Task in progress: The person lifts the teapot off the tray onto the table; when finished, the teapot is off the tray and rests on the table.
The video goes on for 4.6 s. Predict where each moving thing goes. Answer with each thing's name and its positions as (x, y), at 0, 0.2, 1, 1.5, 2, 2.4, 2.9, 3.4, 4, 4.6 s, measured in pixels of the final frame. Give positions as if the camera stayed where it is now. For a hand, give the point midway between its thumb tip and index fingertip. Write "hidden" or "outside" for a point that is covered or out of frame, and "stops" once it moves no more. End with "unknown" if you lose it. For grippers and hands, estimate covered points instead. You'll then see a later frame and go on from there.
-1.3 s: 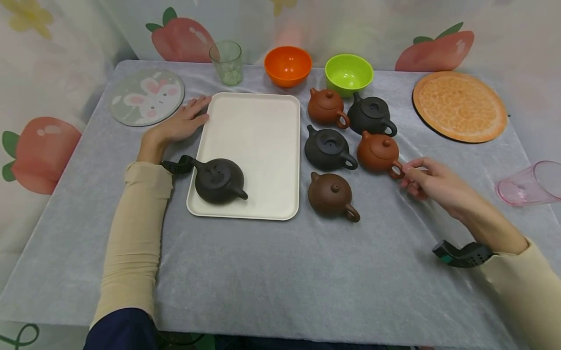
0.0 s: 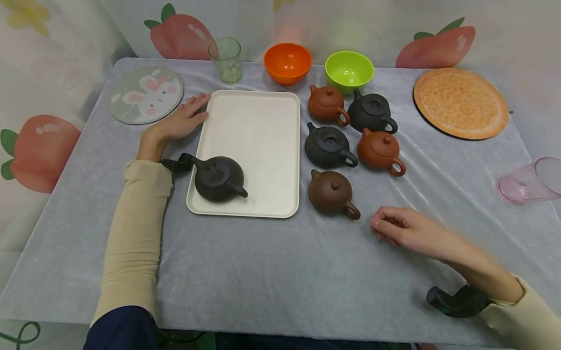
right hand: (376, 231) (369, 239) (334, 258) (311, 254) (285, 231) (271, 221) (255, 204) (240, 193) stops

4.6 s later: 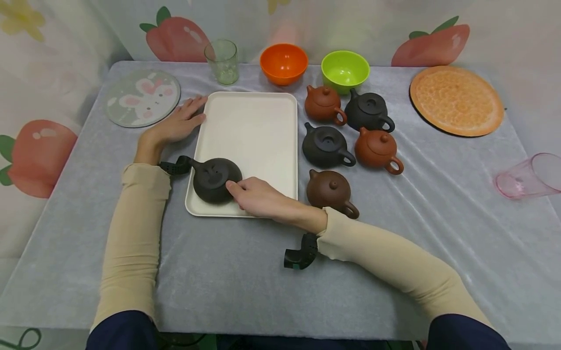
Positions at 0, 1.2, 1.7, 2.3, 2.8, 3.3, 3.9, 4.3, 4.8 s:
black clay teapot: (217, 181) (224, 184) (228, 193) (238, 205) (243, 214) (252, 217) (263, 223) (270, 227) (282, 232)
right hand: (234, 196) (245, 201) (253, 211) (265, 222) (272, 230) (282, 235) (296, 241) (303, 247) (315, 252)

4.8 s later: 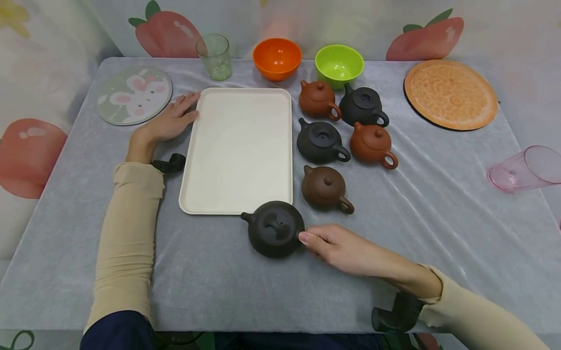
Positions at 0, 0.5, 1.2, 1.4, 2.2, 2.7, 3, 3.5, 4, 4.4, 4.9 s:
black clay teapot: (276, 229) (289, 235) (305, 240) (311, 242) (347, 243) (367, 241) (376, 233) (387, 217) (383, 201) (377, 193) hidden
right hand: (310, 249) (323, 255) (342, 263) (348, 265) (391, 269) (414, 269) (421, 262) (425, 243) (417, 225) (409, 216) unknown

